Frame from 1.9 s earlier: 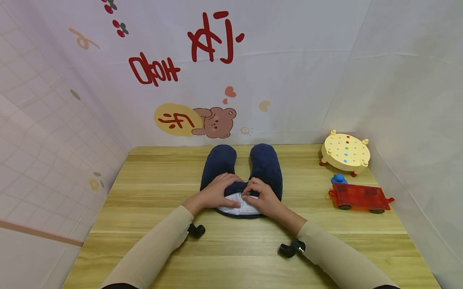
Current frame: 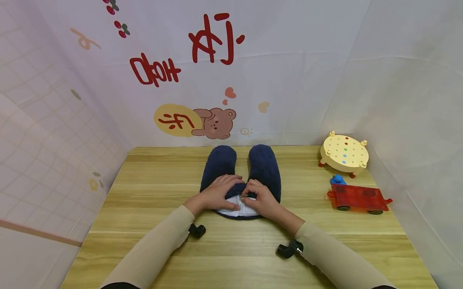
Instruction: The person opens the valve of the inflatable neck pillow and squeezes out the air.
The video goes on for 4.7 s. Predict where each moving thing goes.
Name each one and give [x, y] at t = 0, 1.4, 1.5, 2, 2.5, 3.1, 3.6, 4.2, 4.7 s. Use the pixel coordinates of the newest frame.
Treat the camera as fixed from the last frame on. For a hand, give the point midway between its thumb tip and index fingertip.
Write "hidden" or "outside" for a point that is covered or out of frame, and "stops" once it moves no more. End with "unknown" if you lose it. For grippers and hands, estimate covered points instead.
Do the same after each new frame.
left hand: [243, 196] [243, 196] [243, 196] [243, 196] [243, 195] [230, 164] [238, 186] [238, 190] [238, 190]

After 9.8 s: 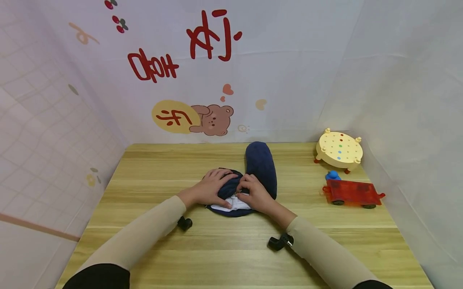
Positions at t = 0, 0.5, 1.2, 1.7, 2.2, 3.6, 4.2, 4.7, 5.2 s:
left hand: [235, 192] [235, 193] [234, 183] [234, 184] [234, 183] [241, 191] stops
right hand: [236, 197] [236, 197] [236, 197] [237, 196] [237, 195] [242, 190] [252, 157] [246, 157] [241, 160]

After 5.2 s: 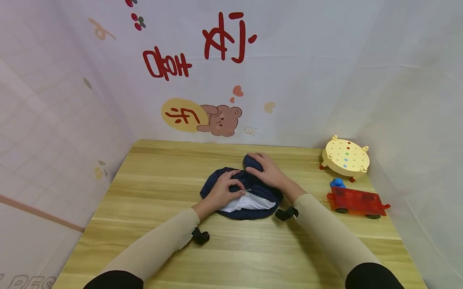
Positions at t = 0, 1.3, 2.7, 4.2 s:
right hand: [247, 161] [249, 188] stops

